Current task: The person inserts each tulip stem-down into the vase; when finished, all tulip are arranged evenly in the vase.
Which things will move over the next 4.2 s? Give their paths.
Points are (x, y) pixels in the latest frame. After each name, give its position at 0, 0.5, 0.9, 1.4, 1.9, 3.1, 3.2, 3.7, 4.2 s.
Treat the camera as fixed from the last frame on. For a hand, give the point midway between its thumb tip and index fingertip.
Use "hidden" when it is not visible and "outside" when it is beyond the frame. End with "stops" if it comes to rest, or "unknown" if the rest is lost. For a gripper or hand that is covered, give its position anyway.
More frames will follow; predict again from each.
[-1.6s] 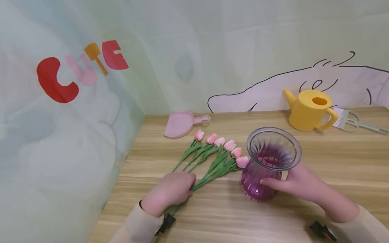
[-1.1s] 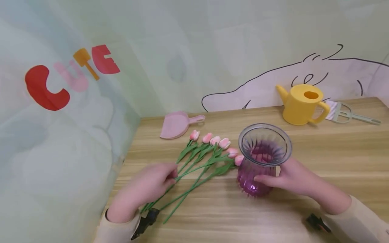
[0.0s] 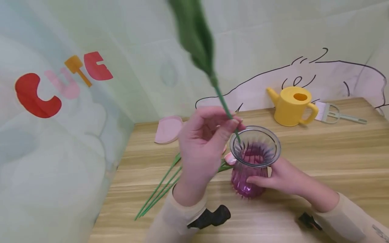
pink tulip: (205, 64) (269, 132) stops
pink tulip: (221, 168) (221, 168) (221, 168) (208, 172) (200, 162) (151, 82) (162, 80) (256, 128) (256, 128)
left hand: (226, 120) (227, 122) (204, 144) (178, 190) (176, 182) (203, 120) (210, 120) (216, 112) (210, 123)

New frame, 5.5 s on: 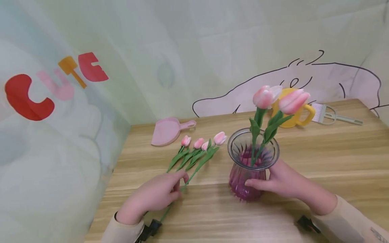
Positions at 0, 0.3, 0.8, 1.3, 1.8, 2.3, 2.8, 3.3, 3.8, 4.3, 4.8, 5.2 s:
pink tulip: (201, 163) (199, 149) (191, 95) (145, 90) (248, 132) stops
pink tulip: (191, 163) (191, 163) (191, 163) (191, 163) (191, 163) (191, 163) (191, 163) (191, 163) (193, 170) (190, 134) (105, 109) (232, 108)
left hand: (179, 187) (185, 171) (196, 137) (195, 119) (220, 126) (216, 127) (195, 135) (176, 168) (173, 185) (180, 162) (174, 129) (229, 131)

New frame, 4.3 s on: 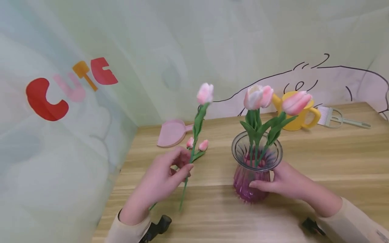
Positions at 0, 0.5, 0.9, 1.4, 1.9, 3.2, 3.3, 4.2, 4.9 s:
pink tulip: (196, 134) (129, 107) (237, 109) (257, 139) (270, 162) stops
pink tulip: (197, 155) (197, 155) (197, 155) (197, 155) (197, 155) (191, 165) (190, 165) (193, 117) (210, 114)
left hand: (186, 162) (182, 129) (234, 131) (252, 139) (238, 143) (174, 177) (175, 177) (192, 139) (222, 136)

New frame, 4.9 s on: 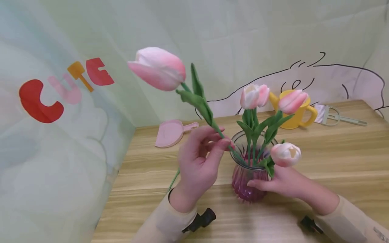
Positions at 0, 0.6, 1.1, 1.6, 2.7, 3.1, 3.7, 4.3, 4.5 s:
pink tulip: (207, 115) (228, 119) (234, 147) stops
pink tulip: (176, 176) (176, 176) (176, 176) (176, 176) (182, 163) (186, 163) (181, 138) (190, 134) (173, 121)
left hand: (219, 136) (229, 141) (231, 138) (226, 142) (170, 176) (172, 174) (176, 155) (187, 155) (184, 145)

